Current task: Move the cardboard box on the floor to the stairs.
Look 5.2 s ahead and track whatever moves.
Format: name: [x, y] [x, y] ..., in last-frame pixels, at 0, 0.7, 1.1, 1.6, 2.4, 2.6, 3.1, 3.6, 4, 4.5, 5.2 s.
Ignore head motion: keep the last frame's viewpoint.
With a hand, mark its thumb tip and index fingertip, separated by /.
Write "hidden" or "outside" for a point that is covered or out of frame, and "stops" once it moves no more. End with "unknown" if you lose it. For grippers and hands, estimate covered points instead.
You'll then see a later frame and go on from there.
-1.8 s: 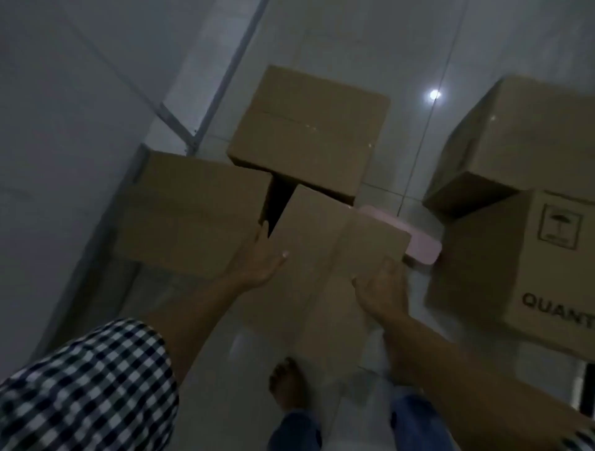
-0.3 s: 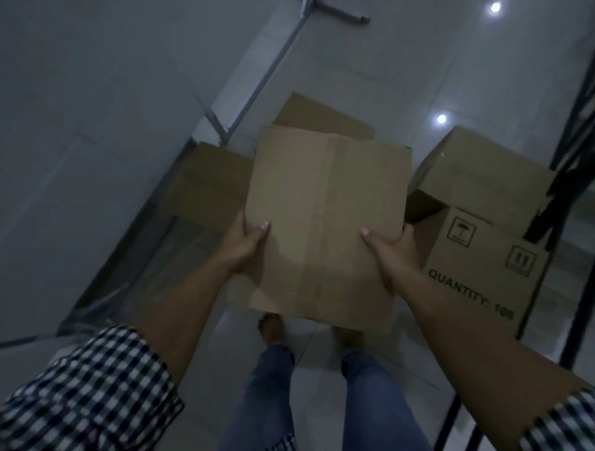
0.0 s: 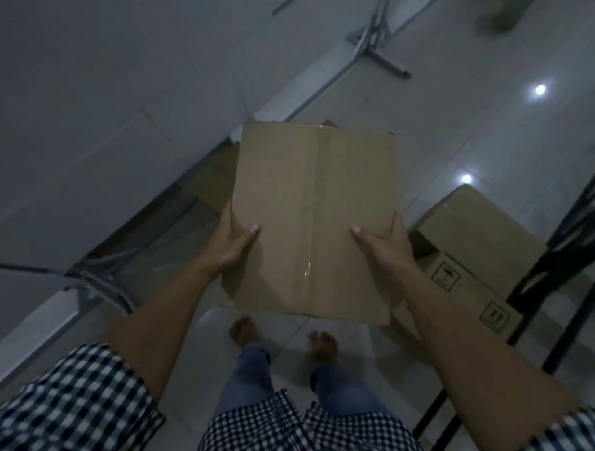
taped brown cardboard box: [314, 221] [158, 243] outside outside outside outside outside outside outside outside outside
left hand: [257, 225]/[238, 197] [91, 285]/[51, 264] outside outside outside outside unknown
right hand: [351, 224]/[376, 211] [201, 225]/[231, 189] [1, 291]/[40, 238] outside outside outside outside outside outside outside outside

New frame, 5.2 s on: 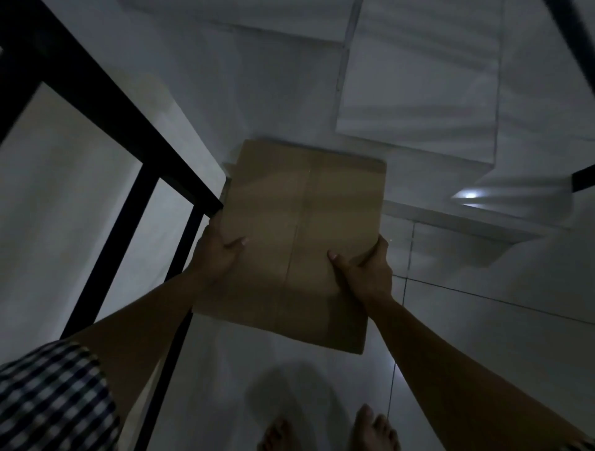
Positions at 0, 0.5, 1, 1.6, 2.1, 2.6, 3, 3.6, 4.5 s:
taped brown cardboard box: [296, 242] [283, 238] [285, 237] [297, 244] [297, 244] hidden hidden hidden hidden
left hand: [250, 236]/[228, 209] [234, 234]/[228, 216] [255, 264]/[239, 245] outside/[487, 387] unknown
right hand: [329, 249]/[374, 233] [312, 248]/[359, 231] [311, 251]/[361, 232] outside unknown

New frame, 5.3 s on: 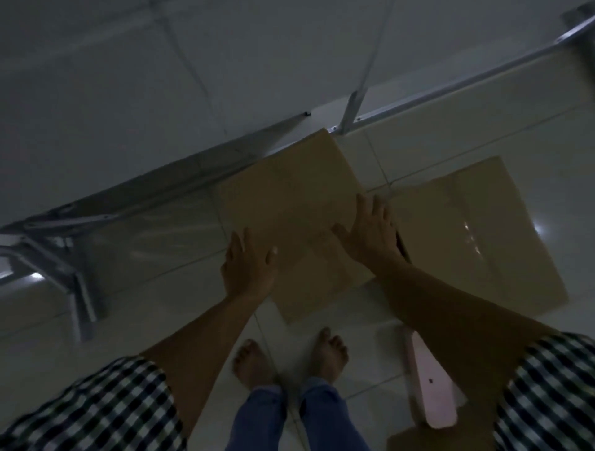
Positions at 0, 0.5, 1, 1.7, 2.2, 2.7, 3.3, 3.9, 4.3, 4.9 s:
taped brown cardboard box: [297, 223] [295, 230] [289, 234] [291, 238] [282, 324] outside hidden hidden hidden hidden
left hand: [271, 245]/[244, 226] [267, 244]/[229, 237] [240, 246]/[224, 235] [232, 264]/[196, 235] outside/[25, 362] unknown
right hand: [333, 221]/[364, 193] [331, 222]/[357, 202] [330, 232]/[350, 224] [338, 260]/[365, 231] outside/[467, 352] unknown

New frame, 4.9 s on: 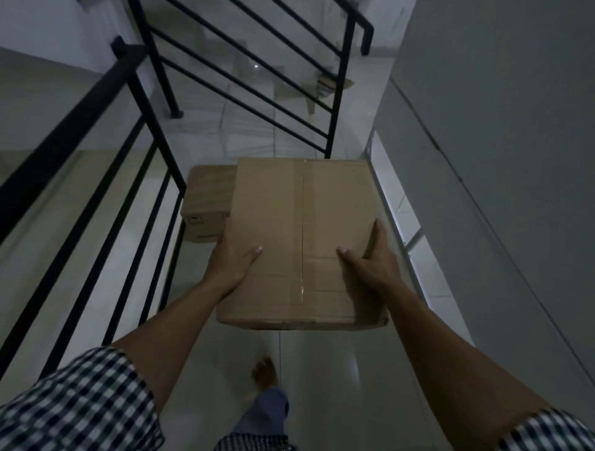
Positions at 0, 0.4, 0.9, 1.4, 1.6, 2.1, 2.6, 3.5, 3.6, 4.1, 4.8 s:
taped brown cardboard box: [303, 242] [290, 193] [288, 169] [286, 174] [283, 185] [280, 200] [272, 198] [269, 192] stops
left hand: [263, 244]/[238, 213] [258, 185]/[237, 166] [264, 165]/[244, 153] [268, 171]/[250, 163] [269, 184]/[249, 177] [270, 200]/[253, 194] [274, 198]/[264, 194] [271, 195]/[263, 192] [271, 194]/[263, 191] [281, 161]/[272, 157] [354, 154]/[353, 142]
right hand: [340, 247]/[380, 218] [316, 193]/[350, 175] [309, 163]/[332, 151] [304, 168]/[319, 163] [298, 180]/[313, 175] [294, 195]/[306, 190] [285, 194]/[298, 185] [281, 192]/[292, 183] [280, 190]/[291, 182] [290, 162]/[302, 154] [367, 156]/[392, 153]

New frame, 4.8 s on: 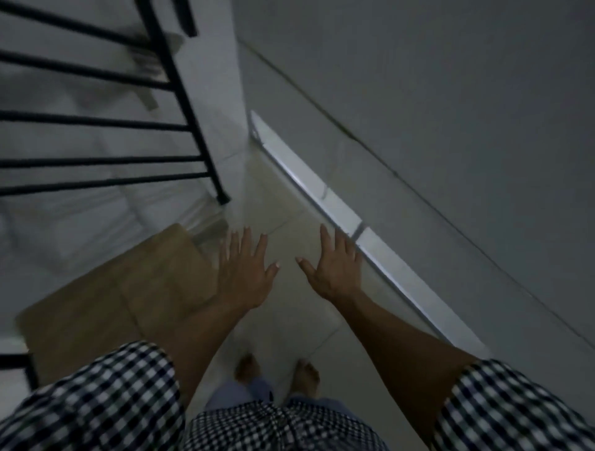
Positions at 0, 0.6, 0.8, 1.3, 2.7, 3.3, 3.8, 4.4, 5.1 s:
left hand: [278, 260]/[262, 231] outside/[498, 404] outside outside unknown
right hand: [299, 254]/[327, 223] outside outside unknown

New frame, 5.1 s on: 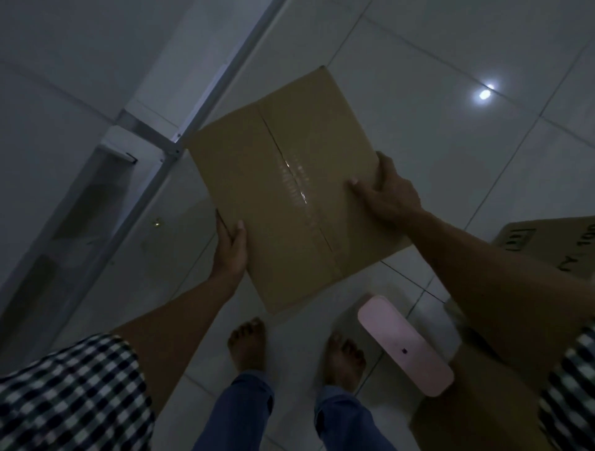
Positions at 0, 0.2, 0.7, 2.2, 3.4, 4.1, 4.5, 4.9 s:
taped brown cardboard box: [297, 186] [299, 190] [262, 185] hidden hidden hidden hidden outside
left hand: [238, 220]/[220, 207] [233, 218]/[214, 202] outside unknown
right hand: [351, 175]/[379, 152] [351, 186]/[380, 164] [533, 228]/[564, 90] unknown

